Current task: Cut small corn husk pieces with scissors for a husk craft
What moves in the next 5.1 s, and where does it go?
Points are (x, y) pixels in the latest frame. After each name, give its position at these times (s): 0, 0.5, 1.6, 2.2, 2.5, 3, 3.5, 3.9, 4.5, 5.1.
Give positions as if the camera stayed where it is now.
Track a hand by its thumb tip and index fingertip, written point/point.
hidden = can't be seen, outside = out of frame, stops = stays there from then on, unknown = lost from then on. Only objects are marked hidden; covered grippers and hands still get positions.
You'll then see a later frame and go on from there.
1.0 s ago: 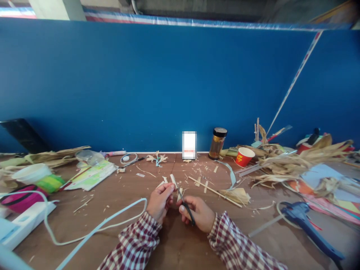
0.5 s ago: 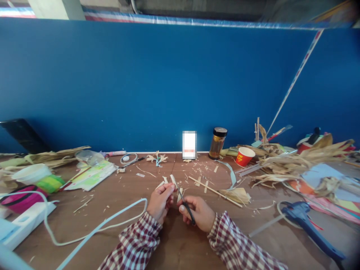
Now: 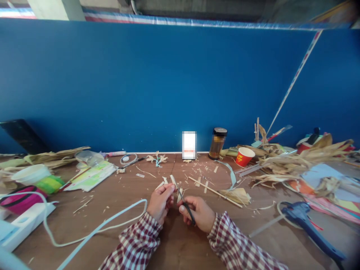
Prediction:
black-handled scissors: (185, 204) (184, 205) (184, 205) (184, 205) (184, 205) (185, 204) (185, 204) (186, 204) (188, 201) (193, 194)
small corn husk strip: (173, 181) (172, 184) (172, 184) (172, 184) (172, 184) (172, 184) (174, 186) (176, 187) (175, 186) (182, 190)
left hand: (176, 186)/(175, 186) (173, 183)/(172, 185) (174, 184)/(172, 185) (174, 184)/(172, 185) (174, 183)/(172, 186) (173, 183)/(172, 185) (176, 185)/(174, 188) (178, 186)/(176, 189) (178, 186)/(176, 188) (184, 191)/(181, 194)
right hand: (179, 206)/(178, 208) (178, 209)/(178, 209) (178, 208)/(178, 209) (179, 209)/(178, 209) (179, 209)/(178, 209) (179, 210)/(178, 209) (179, 208)/(179, 209) (180, 207)/(179, 207) (181, 203)/(181, 203) (183, 202)/(186, 191)

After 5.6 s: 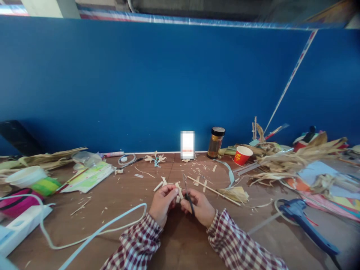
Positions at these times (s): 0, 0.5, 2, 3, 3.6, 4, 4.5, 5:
black-handled scissors: (188, 197) (185, 202) (190, 195) (194, 193) (195, 190) (192, 193) (190, 198) (193, 195)
small corn husk strip: (179, 190) (176, 188) (174, 187) (165, 183) stops
small corn husk strip: (178, 198) (178, 198) (178, 198) (178, 198) (180, 193) (180, 193) stops
left hand: (180, 189)/(177, 190) (177, 186)/(175, 188) (175, 186)/(173, 186) (172, 191)/(172, 191) (175, 197)/(178, 199) (181, 196)/(183, 193) (181, 194)/(181, 189) (186, 195)/(184, 197)
right hand: (181, 202)/(181, 197) (180, 206)/(178, 206) (184, 196)/(182, 194) (186, 191)/(187, 189) (188, 191)/(189, 184) (188, 197)/(186, 188) (187, 200)/(183, 190) (186, 199)/(186, 190)

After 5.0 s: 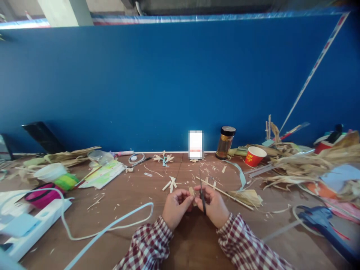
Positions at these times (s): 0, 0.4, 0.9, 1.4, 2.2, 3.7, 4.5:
black-handled scissors: (202, 197) (202, 195) (203, 195) (195, 203) stops
small corn husk strip: (192, 193) (192, 193) (193, 193) (181, 183) stops
left hand: (195, 196)/(193, 198) (194, 196)/(191, 199) (195, 197)/(193, 200) (183, 185)/(182, 188) stops
right hand: (195, 200)/(195, 190) (195, 199)/(195, 190) (194, 200)/(195, 190) (189, 205)/(186, 204) (188, 209)/(185, 208) stops

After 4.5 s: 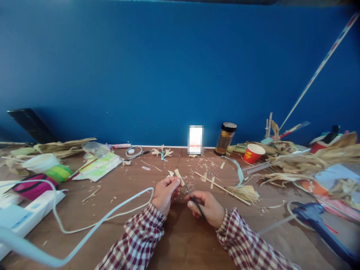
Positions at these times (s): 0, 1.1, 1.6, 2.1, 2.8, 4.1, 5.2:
black-handled scissors: (193, 200) (192, 199) (193, 199) (193, 198) (195, 197) (203, 187) (207, 184)
small corn husk strip: (179, 178) (179, 177) (179, 177) (182, 179) (185, 183) (189, 184) (191, 187)
left hand: (182, 179)/(181, 182) (182, 179)/(181, 182) (182, 179)/(182, 182) (185, 181)/(184, 184) (188, 184)/(186, 188) (192, 189)/(188, 188) (188, 186)/(186, 181)
right hand: (187, 204)/(186, 202) (187, 204)/(186, 202) (187, 204)/(185, 202) (188, 203)/(186, 202) (189, 201)/(186, 199) (195, 191)/(195, 181) (198, 188)/(199, 178)

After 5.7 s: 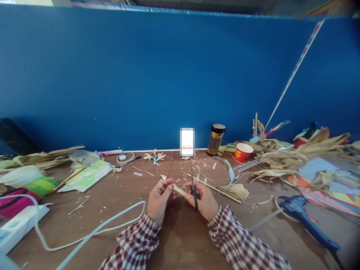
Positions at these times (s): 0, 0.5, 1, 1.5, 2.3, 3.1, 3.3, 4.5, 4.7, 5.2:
black-handled scissors: (193, 191) (193, 192) (192, 188) (194, 187) (187, 191) (189, 203) (197, 193) stops
small corn husk strip: (181, 191) (182, 191) (156, 177) (159, 178) (161, 179) (158, 177) (158, 176) (165, 179) (168, 179) (176, 187)
left hand: (174, 185)/(172, 180) (183, 191)/(181, 194) (159, 178)/(157, 176) (162, 180)/(160, 177) (163, 180)/(161, 179) (159, 178)/(158, 176) (159, 178)/(157, 176) (165, 181)/(163, 179) (168, 184)/(167, 181) (175, 192)/(176, 187)
right hand: (185, 196)/(185, 187) (184, 197)/(185, 188) (192, 197)/(194, 189) (190, 202)/(192, 180) (192, 201)/(190, 187) (195, 209)/(189, 201) (202, 199)/(198, 195) (223, 167)/(220, 167) (216, 171)/(215, 168) (206, 184)/(207, 184)

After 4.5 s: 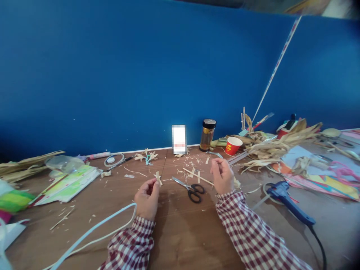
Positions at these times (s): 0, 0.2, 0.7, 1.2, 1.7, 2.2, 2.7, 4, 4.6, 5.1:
black-handled scissors: (190, 189) (190, 189) (190, 189) (190, 189) (190, 189) (190, 189) (188, 187) (185, 186) (180, 193) (179, 202)
small corn husk strip: (158, 179) (162, 179) (170, 185) (171, 190) stops
small corn husk strip: (199, 177) (199, 177) (197, 175) (195, 172) (194, 170) (180, 187) (167, 182) (167, 181) (174, 185) (163, 181)
left hand: (158, 181)/(156, 179) (162, 183)/(160, 181) (170, 190)/(171, 186) (170, 190)/(171, 188) (178, 195)/(181, 193) (180, 190)/(181, 185) (173, 187)/(171, 189) (169, 185)/(170, 183) (176, 189)/(176, 189) (167, 184)/(166, 185)
right hand: (216, 162)/(212, 162) (209, 166)/(208, 163) (200, 179)/(201, 179) (204, 172)/(204, 170) (196, 174)/(195, 178) (183, 188)/(185, 186) (187, 185)/(188, 183) (186, 183)/(184, 190) (180, 203)/(177, 186) (173, 209)/(172, 198)

